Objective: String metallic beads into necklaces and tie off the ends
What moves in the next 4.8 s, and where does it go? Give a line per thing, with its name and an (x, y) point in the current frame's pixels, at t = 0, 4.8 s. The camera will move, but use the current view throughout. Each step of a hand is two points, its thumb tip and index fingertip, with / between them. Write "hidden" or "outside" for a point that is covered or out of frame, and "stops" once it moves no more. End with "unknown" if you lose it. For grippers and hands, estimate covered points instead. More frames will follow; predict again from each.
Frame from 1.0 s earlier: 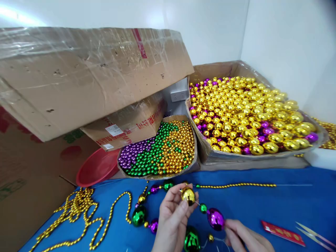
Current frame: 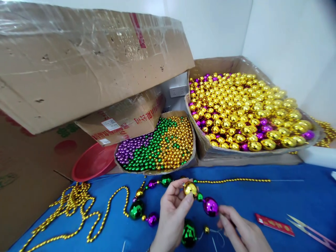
left hand: (190, 192)/(187, 180) (181, 175)/(181, 171)

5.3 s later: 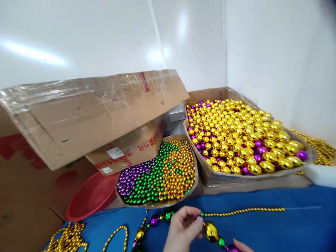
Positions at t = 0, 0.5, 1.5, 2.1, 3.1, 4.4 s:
metallic bead necklace: (142, 232) (142, 232) outside (165, 241) outside (144, 246)
long beading needle: hidden (222, 240) hidden (278, 192) (309, 203) hidden
large gold bead: hidden hidden outside (263, 248) hidden outside
large purple bead: hidden hidden (224, 251) outside hidden outside
small green bead: hidden hidden (232, 250) outside hidden outside
small purple bead: (199, 218) (218, 236) hidden (278, 244) outside outside
left hand: (203, 219)/(199, 215) (220, 229)/(219, 235) (209, 221)/(199, 199) (186, 244)/(196, 226) outside outside/(142, 244)

